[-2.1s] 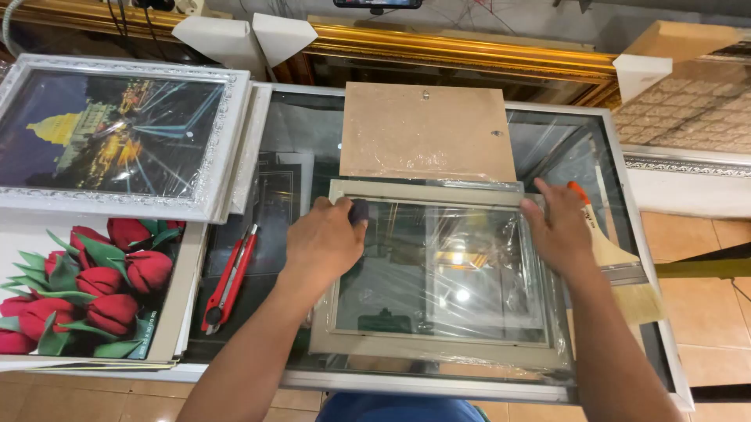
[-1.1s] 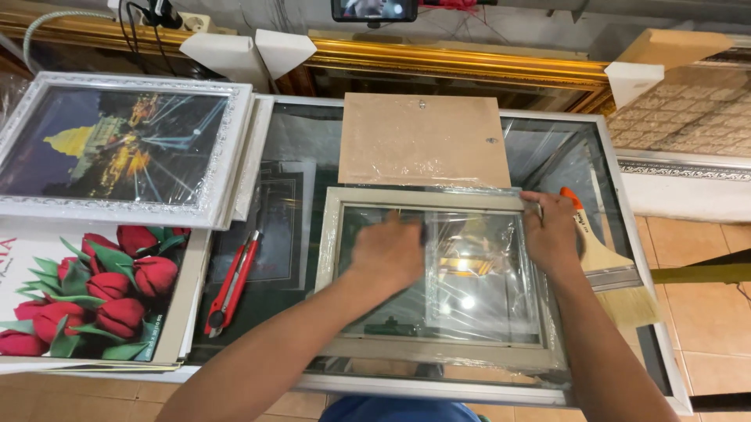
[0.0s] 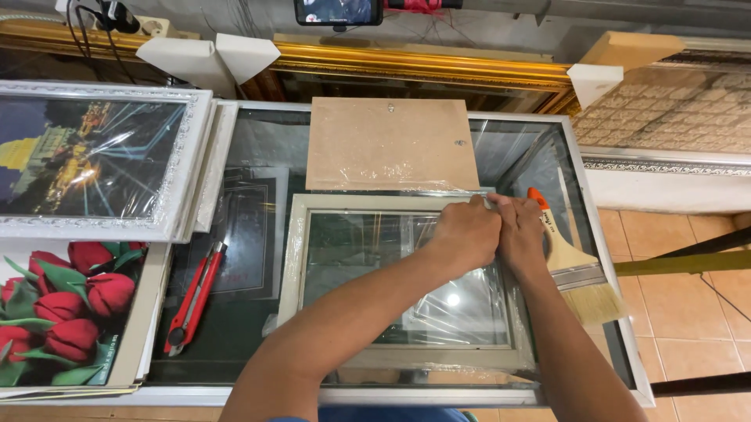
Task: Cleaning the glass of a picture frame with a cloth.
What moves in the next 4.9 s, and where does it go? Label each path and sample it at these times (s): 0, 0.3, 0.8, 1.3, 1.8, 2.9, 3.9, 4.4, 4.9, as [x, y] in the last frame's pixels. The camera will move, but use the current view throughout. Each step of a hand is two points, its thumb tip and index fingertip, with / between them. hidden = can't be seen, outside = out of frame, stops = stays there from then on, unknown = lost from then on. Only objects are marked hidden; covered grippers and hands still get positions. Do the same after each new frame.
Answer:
dark navy cloth: [416, 264] [425, 284] [423, 336] [369, 329] [489, 312] [418, 235] [358, 223] [345, 221] [332, 220]
left hand: [484, 244]/[480, 228] [483, 306]/[480, 300] [413, 330]/[423, 325] [375, 311]/[366, 316] [484, 295]/[483, 302] [427, 263]/[431, 246] [374, 240]/[365, 227] [457, 239]/[449, 230] [350, 237]/[338, 226]
right hand: [502, 199]/[489, 194] [493, 210]/[490, 199] [491, 218]/[488, 201] [488, 218]/[484, 201] [489, 214]/[484, 197] [493, 207]/[486, 194] [498, 202]/[486, 197] [507, 197]/[489, 193] [496, 213]/[490, 198]

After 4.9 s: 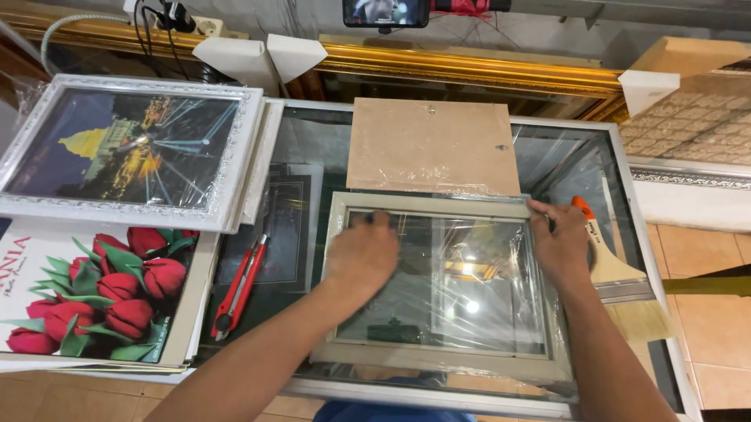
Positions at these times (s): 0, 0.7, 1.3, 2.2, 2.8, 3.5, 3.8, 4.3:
dark navy cloth: [371, 219] [542, 235] [519, 244] [354, 226] [514, 330] [342, 302] [510, 280] [364, 260]
left hand: [388, 236]/[376, 226] [547, 244]/[524, 240] [463, 222]/[452, 197] [342, 195]/[342, 197] [343, 194]/[342, 193] [337, 190]/[337, 191] [339, 194]/[338, 195] [341, 194]/[341, 196]
right hand: [535, 220]/[529, 204] [554, 198]/[534, 197] [513, 251]/[520, 207] [358, 241]/[356, 220] [530, 353]/[503, 326] [352, 321]/[339, 298] [507, 278]/[517, 253] [359, 282]/[364, 249]

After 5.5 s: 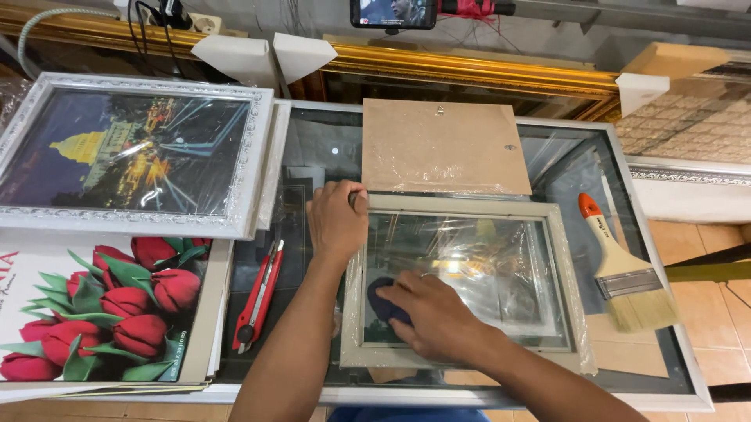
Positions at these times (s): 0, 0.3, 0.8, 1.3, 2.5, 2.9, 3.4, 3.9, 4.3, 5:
dark navy cloth: [386, 301] [449, 278] [450, 263] [466, 247] [443, 246] [440, 263] [456, 273] [437, 258] [392, 235] [512, 231]
left hand: [362, 196]/[361, 193] [392, 193]/[371, 167] [451, 265]/[439, 237] [464, 270]/[450, 267] [464, 260]/[454, 228] [464, 273]/[461, 261] [457, 258]/[477, 225] [459, 273]/[442, 234] [397, 213]/[378, 210] [534, 241]/[512, 235]
right hand: [397, 324]/[380, 291] [444, 283]/[441, 248] [453, 280]/[454, 232] [472, 256]/[479, 221] [451, 270]/[455, 246] [446, 278]/[446, 232] [466, 269]/[447, 258] [461, 268]/[444, 247] [552, 214]/[552, 199] [562, 223]/[545, 203]

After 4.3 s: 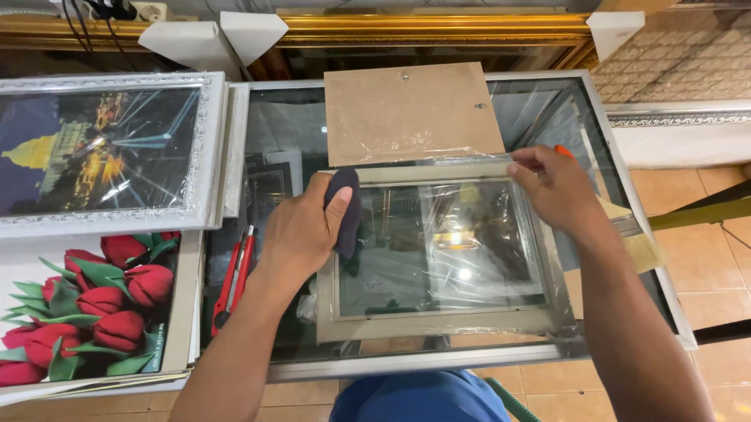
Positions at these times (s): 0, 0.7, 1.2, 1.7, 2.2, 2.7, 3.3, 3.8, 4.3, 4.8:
dark navy cloth: [345, 211] [478, 197] [371, 203] [496, 192] [361, 230] [500, 219] [376, 233] [496, 230] [376, 252] [537, 257]
left hand: [344, 188]/[331, 188] [500, 205]/[479, 202] [364, 219]/[354, 206] [512, 210]/[506, 198] [359, 238]/[344, 232] [522, 240]/[508, 217] [383, 245]/[361, 233] [496, 247]/[490, 239] [381, 264]/[358, 256] [532, 278]/[524, 261]
right hand: [514, 175]/[514, 160] [532, 184]/[514, 165] [520, 184]/[510, 168] [527, 181]/[512, 165] [516, 180]/[511, 168] stops

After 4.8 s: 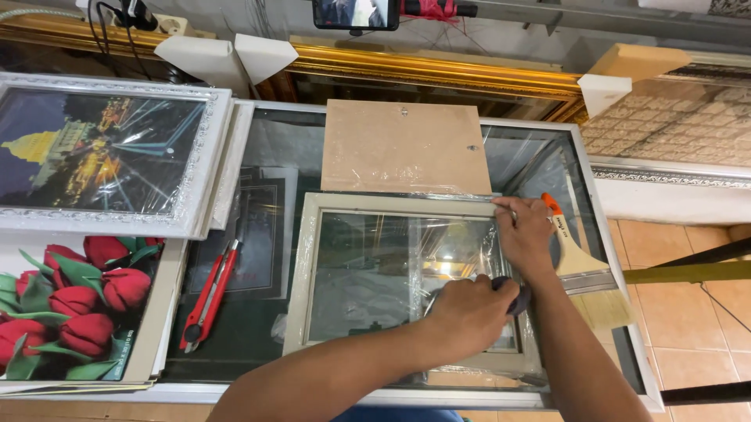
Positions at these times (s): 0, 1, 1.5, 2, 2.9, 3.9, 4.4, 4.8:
dark navy cloth: [513, 294] [490, 290] [429, 244] [375, 231] [505, 242] [511, 237] [327, 232] [324, 294]
left hand: [506, 315]/[500, 297] [480, 302]/[480, 287] [426, 260]/[414, 243] [374, 243]/[358, 239] [502, 249]/[489, 247] [313, 193]/[315, 186] [312, 200]/[312, 203] [317, 198]/[314, 200]
right hand: [499, 212]/[495, 204] [496, 212]/[492, 204] [504, 205]/[493, 200] [494, 213]/[492, 203] [527, 196]/[498, 195] [513, 245]/[520, 221] [340, 250]/[334, 217] [344, 310]/[324, 280]

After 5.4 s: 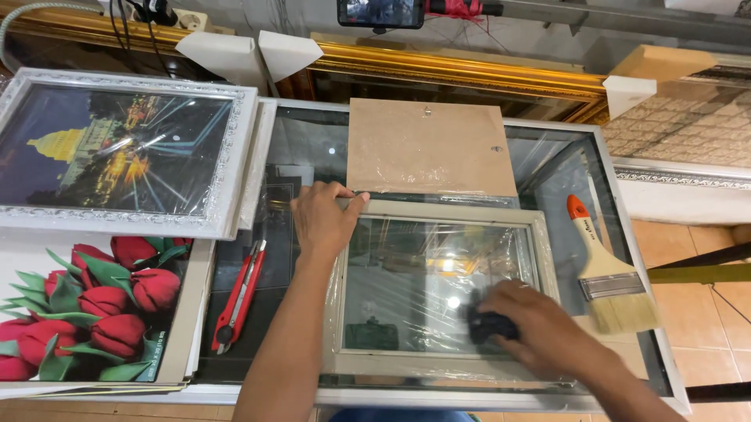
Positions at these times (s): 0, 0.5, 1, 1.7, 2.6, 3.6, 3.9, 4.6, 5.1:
dark navy cloth: [489, 322] [490, 313] [370, 299] [378, 275] [407, 257] [533, 246] [371, 231] [366, 244] [499, 235]
left hand: [365, 197]/[351, 205] [364, 196]/[349, 204] [369, 198]/[352, 202] [368, 195]/[352, 199] [364, 198]/[351, 201] [361, 194]/[349, 199] [346, 189]/[341, 192] [347, 194]/[341, 194] [362, 203]/[349, 202]
right hand: [499, 341]/[482, 317] [501, 332]/[480, 304] [376, 310]/[367, 282] [382, 291]/[375, 262] [411, 268]/[404, 236] [529, 259]/[542, 237] [367, 243]/[371, 219] [364, 251]/[361, 233] [505, 244]/[501, 228]

